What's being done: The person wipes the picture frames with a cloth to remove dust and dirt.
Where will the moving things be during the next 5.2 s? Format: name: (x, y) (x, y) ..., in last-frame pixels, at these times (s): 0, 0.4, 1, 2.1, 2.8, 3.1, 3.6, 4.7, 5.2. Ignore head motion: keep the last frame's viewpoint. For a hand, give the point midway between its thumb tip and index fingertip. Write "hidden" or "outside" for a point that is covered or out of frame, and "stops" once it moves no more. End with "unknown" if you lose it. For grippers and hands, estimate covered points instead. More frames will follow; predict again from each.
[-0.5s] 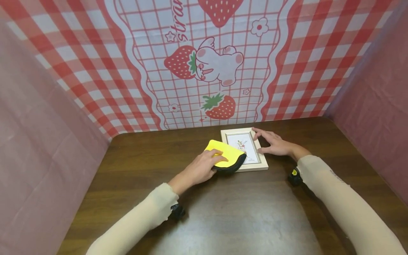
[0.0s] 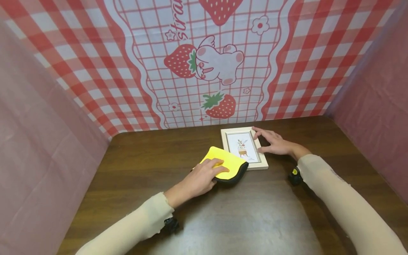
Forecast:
yellow and black cloth: (225, 164) (227, 159) (225, 145) (225, 134) (210, 132) (210, 134) (214, 135) (218, 139) (218, 143)
left hand: (226, 175) (227, 166) (227, 150) (222, 134) (210, 132) (212, 131) (215, 130) (221, 136) (222, 141)

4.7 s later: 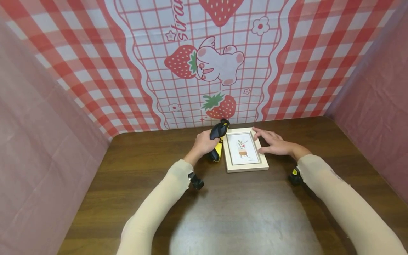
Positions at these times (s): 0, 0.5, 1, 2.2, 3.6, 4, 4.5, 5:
yellow and black cloth: (218, 140) (219, 144) (220, 152) (222, 164) (218, 136) (218, 137) (219, 144) (221, 154)
left hand: (221, 136) (222, 141) (224, 150) (224, 160) (221, 134) (221, 134) (222, 141) (223, 152)

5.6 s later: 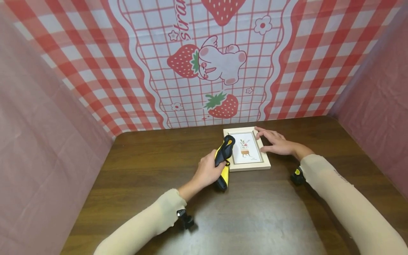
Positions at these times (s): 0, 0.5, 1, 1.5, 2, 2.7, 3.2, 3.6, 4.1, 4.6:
yellow and black cloth: (224, 161) (223, 159) (223, 150) (221, 141) (221, 138) (215, 136) (214, 139) (217, 146) (224, 154) (228, 162)
left hand: (226, 158) (227, 155) (225, 146) (224, 136) (224, 134) (218, 134) (216, 138) (218, 146) (222, 158) (224, 169)

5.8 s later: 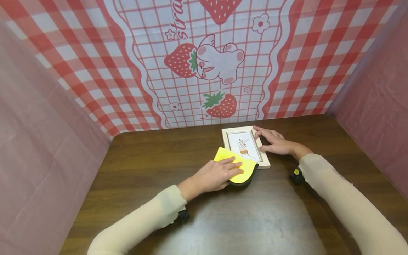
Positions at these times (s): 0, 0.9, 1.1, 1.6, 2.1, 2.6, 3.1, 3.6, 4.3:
yellow and black cloth: (235, 166) (253, 165) (257, 165) (256, 165) (248, 167) (239, 167) (233, 169) (239, 167) (247, 166)
left hand: (239, 174) (261, 174) (266, 174) (264, 173) (255, 175) (243, 176) (237, 176) (244, 175) (257, 173)

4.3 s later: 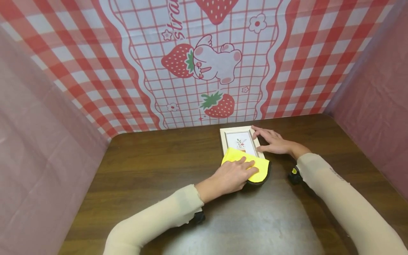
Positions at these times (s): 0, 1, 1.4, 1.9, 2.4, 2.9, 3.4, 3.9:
yellow and black cloth: (245, 166) (255, 166) (247, 167) (234, 167) (228, 164) (211, 158) (194, 152) (193, 153)
left hand: (255, 173) (262, 174) (252, 175) (239, 175) (232, 168) (215, 159) (198, 154) (198, 156)

